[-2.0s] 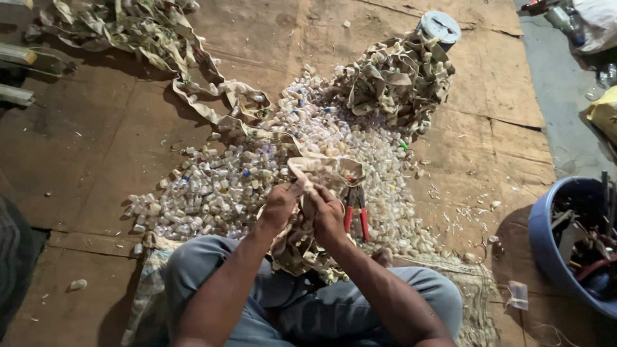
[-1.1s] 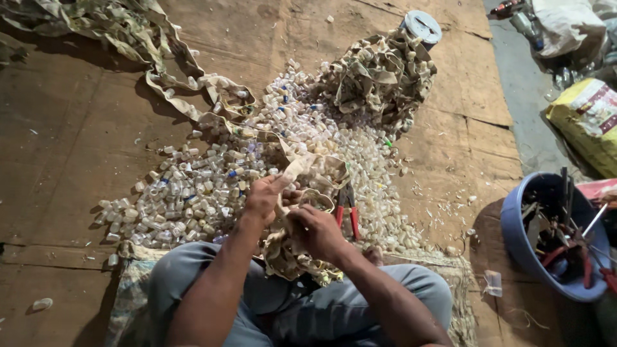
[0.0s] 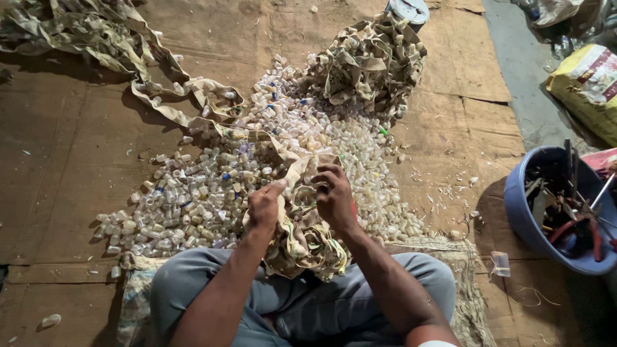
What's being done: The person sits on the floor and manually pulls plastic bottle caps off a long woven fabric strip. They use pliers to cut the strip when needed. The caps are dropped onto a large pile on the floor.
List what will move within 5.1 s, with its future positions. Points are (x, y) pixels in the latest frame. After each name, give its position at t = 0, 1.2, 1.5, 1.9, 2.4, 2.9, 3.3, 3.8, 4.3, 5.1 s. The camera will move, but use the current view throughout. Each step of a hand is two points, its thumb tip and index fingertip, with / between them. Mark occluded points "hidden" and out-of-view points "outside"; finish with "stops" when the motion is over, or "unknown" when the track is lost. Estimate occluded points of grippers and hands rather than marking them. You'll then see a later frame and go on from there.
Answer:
left hand: (281, 186)/(284, 185) (284, 185)/(289, 189) (289, 188)/(290, 191) (285, 188)/(291, 191) (282, 187)/(283, 190) (286, 189)/(286, 189) (283, 186)/(283, 187) (281, 189)/(282, 192) (280, 186)/(278, 188) (294, 196)/(295, 193)
right hand: (318, 187)/(312, 182) (300, 195)/(300, 195) (304, 192)/(297, 186) (306, 197)/(304, 182) (327, 184)/(319, 176) (310, 189)/(306, 185) (296, 201)/(291, 196) (290, 207)/(290, 194) (297, 201)/(291, 196) (303, 193)/(299, 188)

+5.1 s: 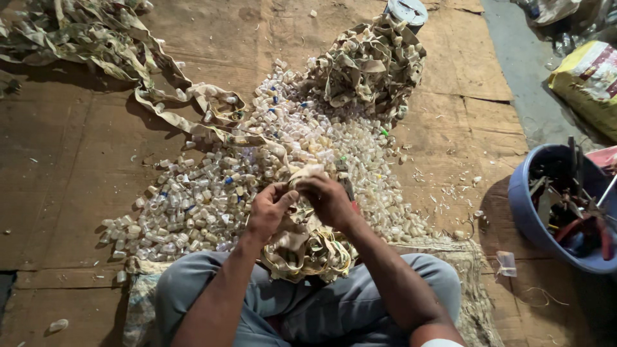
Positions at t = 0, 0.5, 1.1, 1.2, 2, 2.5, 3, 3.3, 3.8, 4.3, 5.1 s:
long beige woven fabric strip: (299, 207) (290, 208) (293, 208) (293, 208) (296, 211) (296, 212) (295, 212) (301, 210) (282, 207) (287, 207) (288, 205)
left hand: (292, 195)/(293, 192) (282, 192)/(286, 197) (284, 185)/(288, 188) (285, 186)/(291, 191) (290, 193)/(291, 195) (289, 194)/(289, 201) (288, 191)/(289, 192) (299, 210)/(304, 209) (279, 184)/(278, 189) (283, 184)/(276, 194) (283, 183)/(282, 187)
right hand: (301, 192)/(297, 187) (295, 196)/(300, 181) (326, 187)/(317, 184) (324, 180)/(318, 177) (300, 195)/(300, 183) (304, 190)/(302, 198) (319, 183)/(315, 174) (305, 181)/(297, 187) (286, 215)/(284, 210) (287, 199)/(293, 196) (309, 188)/(305, 185)

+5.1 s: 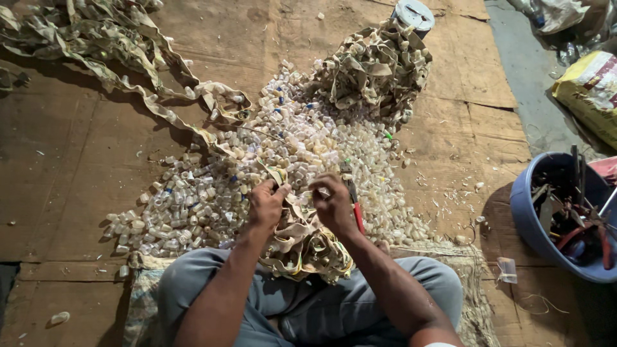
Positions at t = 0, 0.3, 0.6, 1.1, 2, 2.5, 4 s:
left hand: (288, 185)/(287, 189) (293, 185)/(291, 185) (296, 193)/(301, 188) (297, 188)/(301, 187) (291, 184)/(294, 186) (283, 182)/(287, 185) (284, 184)/(284, 181)
right hand: (314, 190)/(310, 187) (301, 196)/(296, 193) (315, 180)/(316, 171) (309, 186)/(312, 180) (306, 186)/(307, 194) (318, 183)/(310, 180) (308, 182)/(305, 189)

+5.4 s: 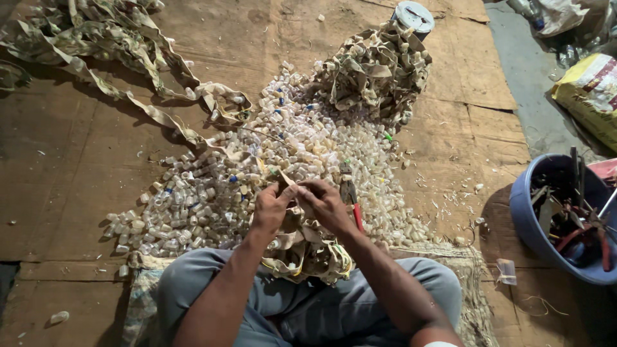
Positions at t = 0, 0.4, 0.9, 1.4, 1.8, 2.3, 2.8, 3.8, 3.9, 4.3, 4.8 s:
long beige woven fabric strip: (299, 204) (298, 204) (299, 204) (298, 202) (283, 202) (298, 204) (295, 204) (284, 198) (283, 200) (298, 204) (296, 202)
left hand: (295, 185)/(296, 190) (295, 189)/(287, 195) (290, 184)/(289, 189) (289, 187)/(294, 193) (276, 178)/(281, 178) (293, 195)/(296, 187) (285, 194)/(290, 189) (269, 178)/(276, 174) (270, 179)/(278, 175) (289, 194)/(296, 194) (288, 191)/(297, 196)
right hand: (302, 192)/(299, 187) (304, 190)/(301, 190) (307, 192)/(305, 187) (302, 194)/(301, 187) (291, 220)/(289, 203) (306, 189)/(305, 190) (305, 190)/(303, 184) (288, 215)/(290, 205) (290, 215)/(288, 197) (307, 188)/(306, 188) (317, 198)/(305, 190)

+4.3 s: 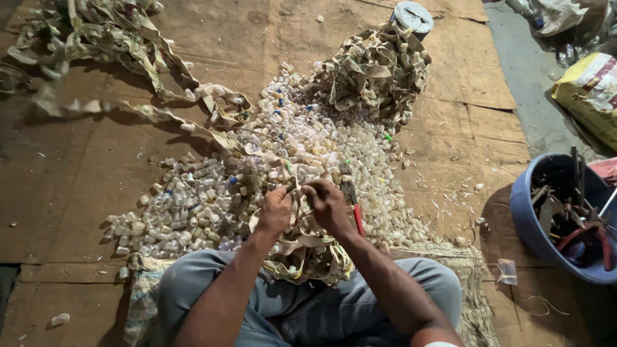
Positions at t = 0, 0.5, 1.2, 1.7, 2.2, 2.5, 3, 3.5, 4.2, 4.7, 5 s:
left hand: (288, 194)/(295, 194) (287, 192)/(296, 196) (282, 185)/(288, 191) (293, 188)/(296, 184) (288, 186)/(288, 186) (300, 195)/(307, 200) (294, 185)/(298, 193) (278, 184)/(285, 186) (292, 190)/(294, 195) (290, 189)/(293, 189) (290, 188)/(293, 188)
right hand: (306, 188)/(305, 188) (316, 198)/(304, 190) (310, 186)/(310, 178) (302, 186)/(302, 193) (304, 194)/(301, 186) (315, 185)/(315, 171) (318, 182)/(314, 177) (301, 196)/(299, 191) (305, 192)/(305, 185) (304, 188)/(303, 182) (314, 188)/(311, 175)

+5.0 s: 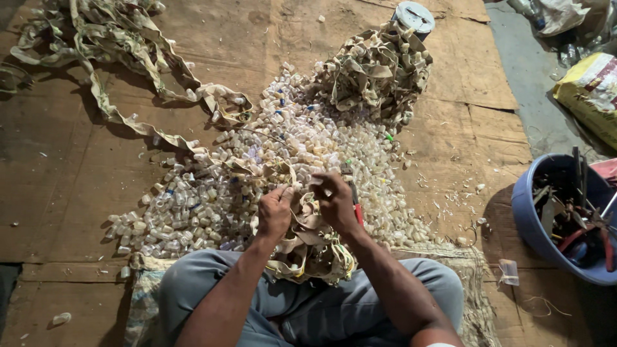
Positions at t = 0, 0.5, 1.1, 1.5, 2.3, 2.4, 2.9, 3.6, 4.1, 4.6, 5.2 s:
long beige woven fabric strip: (299, 204) (307, 203) (298, 201) (299, 203) (294, 205) (296, 205) (311, 201) (299, 204) (299, 204) (296, 204) (307, 204)
left hand: (291, 187)/(294, 188) (302, 198)/(302, 192) (293, 188)/(296, 186) (294, 190)/(298, 187) (288, 183)/(290, 183) (292, 183)/(295, 186) (298, 192)/(304, 195) (297, 190)/(296, 188) (294, 188)/(292, 192) (289, 187)/(286, 184) (300, 206)/(300, 200)
right hand: (316, 188)/(313, 175) (315, 182)/(313, 173) (308, 186)/(305, 187) (306, 190)/(304, 192) (317, 186)/(312, 175) (323, 180)/(318, 169) (320, 179)/(315, 184) (308, 186)/(306, 191) (305, 191)/(306, 187) (303, 190)/(299, 187) (314, 183)/(308, 175)

